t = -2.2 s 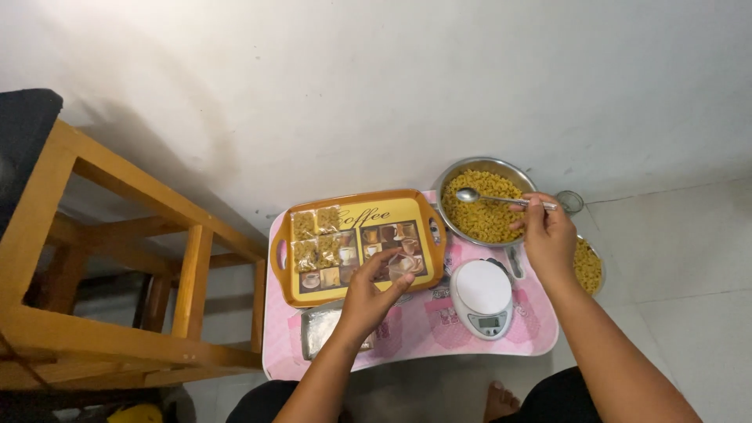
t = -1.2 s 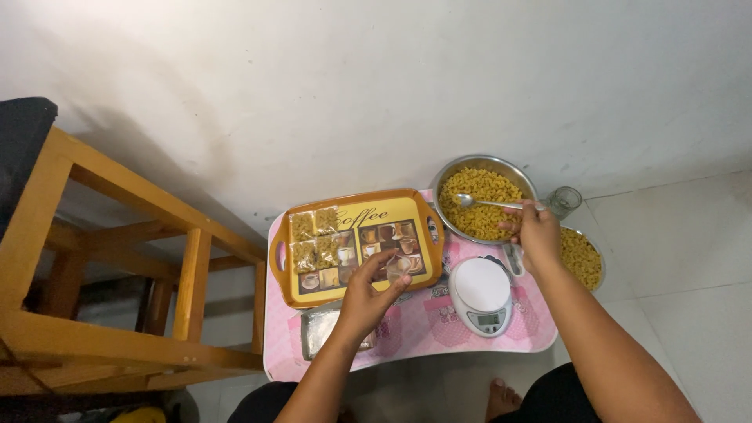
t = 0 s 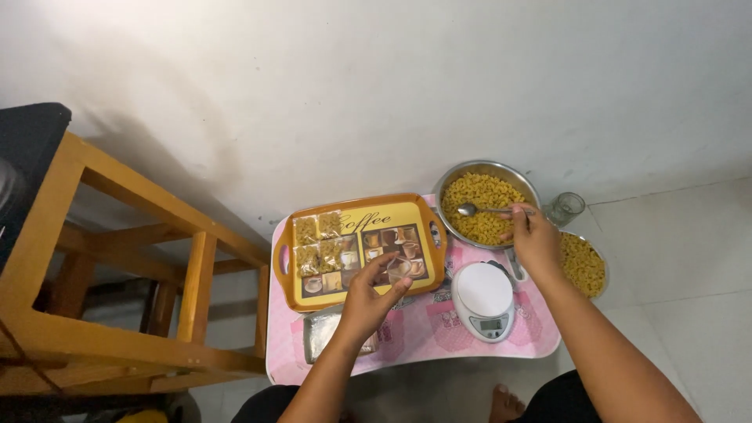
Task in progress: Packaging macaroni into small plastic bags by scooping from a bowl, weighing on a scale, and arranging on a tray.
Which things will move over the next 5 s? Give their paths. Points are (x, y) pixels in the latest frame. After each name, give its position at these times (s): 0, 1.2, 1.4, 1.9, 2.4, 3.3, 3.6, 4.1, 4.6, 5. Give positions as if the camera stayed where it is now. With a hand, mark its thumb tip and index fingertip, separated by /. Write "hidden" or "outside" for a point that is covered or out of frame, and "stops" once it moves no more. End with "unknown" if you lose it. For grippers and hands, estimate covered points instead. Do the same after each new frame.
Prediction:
long metal spoon: (491, 210) (492, 209) (482, 216) (445, 246) (490, 215) (487, 215) (487, 216) (480, 217) (464, 229) (515, 203)
right hand: (517, 208)/(508, 208) (533, 206)/(522, 205) (526, 210)/(512, 210) (481, 249)/(469, 246) (509, 214)/(503, 215) (523, 216)/(512, 214) (524, 215)/(513, 215) (522, 211)/(508, 211) (499, 229)/(485, 229) (543, 205)/(532, 203)

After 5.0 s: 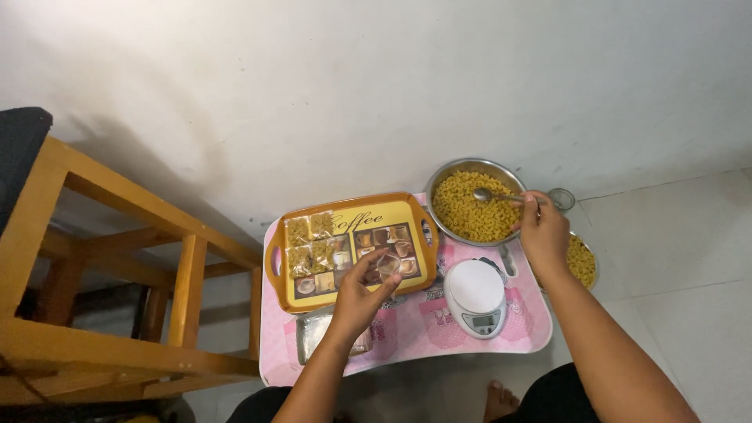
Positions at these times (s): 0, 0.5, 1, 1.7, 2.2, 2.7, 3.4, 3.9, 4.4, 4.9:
long metal spoon: (505, 197) (475, 210) (485, 208) (489, 209) (492, 210) (497, 207) (434, 249) (494, 206) stops
right hand: (533, 198)/(522, 197) (487, 211)/(482, 210) (513, 208)/(505, 207) (525, 209)/(516, 208) (526, 207)/(516, 208) (535, 207)/(522, 205) (468, 247)/(456, 248) (521, 204)/(511, 206) (525, 209)/(515, 206) (530, 203)/(516, 203)

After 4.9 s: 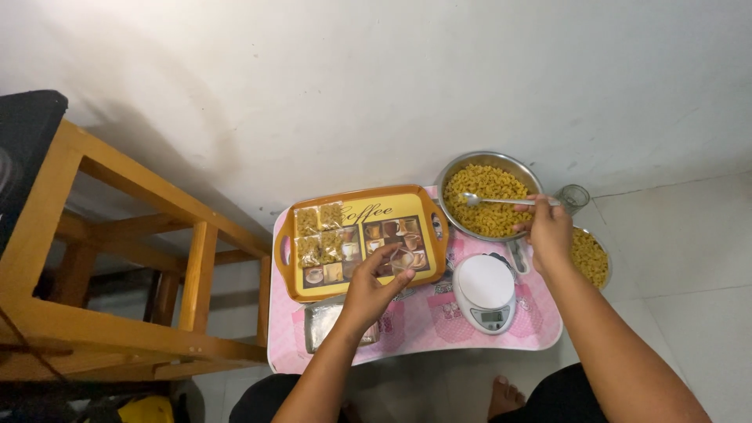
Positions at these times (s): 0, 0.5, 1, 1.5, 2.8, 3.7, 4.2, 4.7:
long metal spoon: (503, 201) (450, 236) (498, 199) (499, 206) (442, 247) (498, 206) stops
right hand: (544, 199)/(528, 198) (494, 223)/(481, 227) (532, 201)/(519, 201) (530, 205)/(520, 204) (475, 240)/(463, 241) (535, 206)/(525, 203) stops

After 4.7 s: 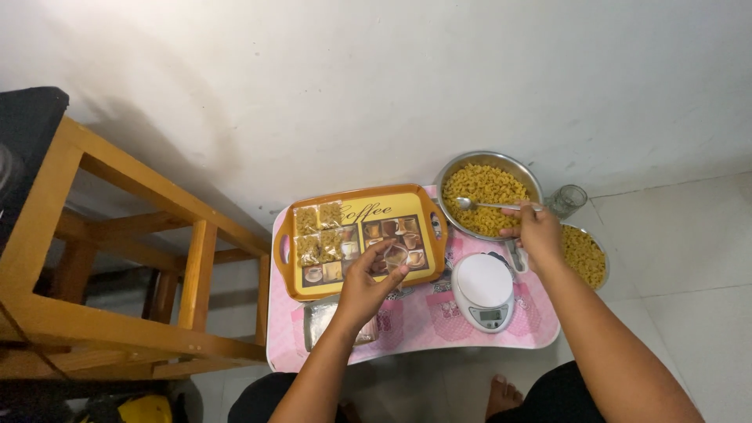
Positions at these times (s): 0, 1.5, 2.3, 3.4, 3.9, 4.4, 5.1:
long metal spoon: (491, 206) (487, 200) (475, 208) (486, 204) (492, 209) (492, 207) (462, 234)
right hand: (528, 206)/(518, 204) (520, 202)/(510, 200) (520, 203)/(505, 202) (519, 205)/(507, 204) (527, 211)/(516, 211) (530, 213)/(517, 211) (509, 227)/(495, 229)

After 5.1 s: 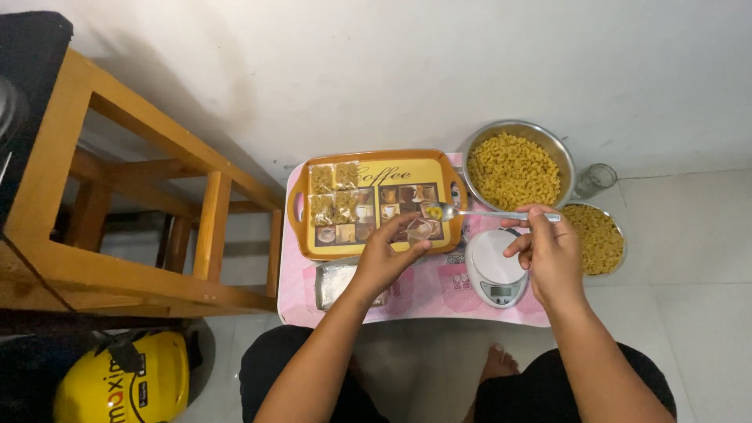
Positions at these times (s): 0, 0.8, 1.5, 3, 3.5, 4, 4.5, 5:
long metal spoon: (486, 214) (533, 175) (518, 186) (532, 192) (519, 188) (470, 224) (518, 184) (521, 185)
right hand: (539, 211)/(522, 211) (564, 185)/(554, 181) (552, 198)/(541, 191) (570, 200)/(557, 196) (566, 192)/(549, 190) (505, 230)/(490, 228) (547, 194)/(537, 190) (557, 199)/(545, 192)

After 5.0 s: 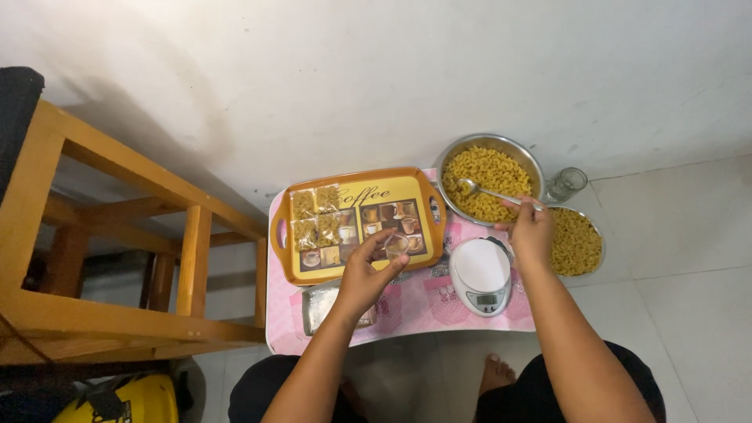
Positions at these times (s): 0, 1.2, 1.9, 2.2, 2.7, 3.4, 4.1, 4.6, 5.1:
long metal spoon: (495, 194) (452, 225) (500, 186) (490, 193) (485, 194) (485, 195) (454, 225) (506, 184) (499, 196)
right hand: (529, 205)/(518, 199) (496, 222)/(479, 221) (529, 196)/(519, 190) (517, 201)/(508, 197) (518, 203)/(509, 200) (521, 203)/(509, 200) (495, 220)/(478, 219) (537, 196)/(528, 188) (527, 205)/(518, 199)

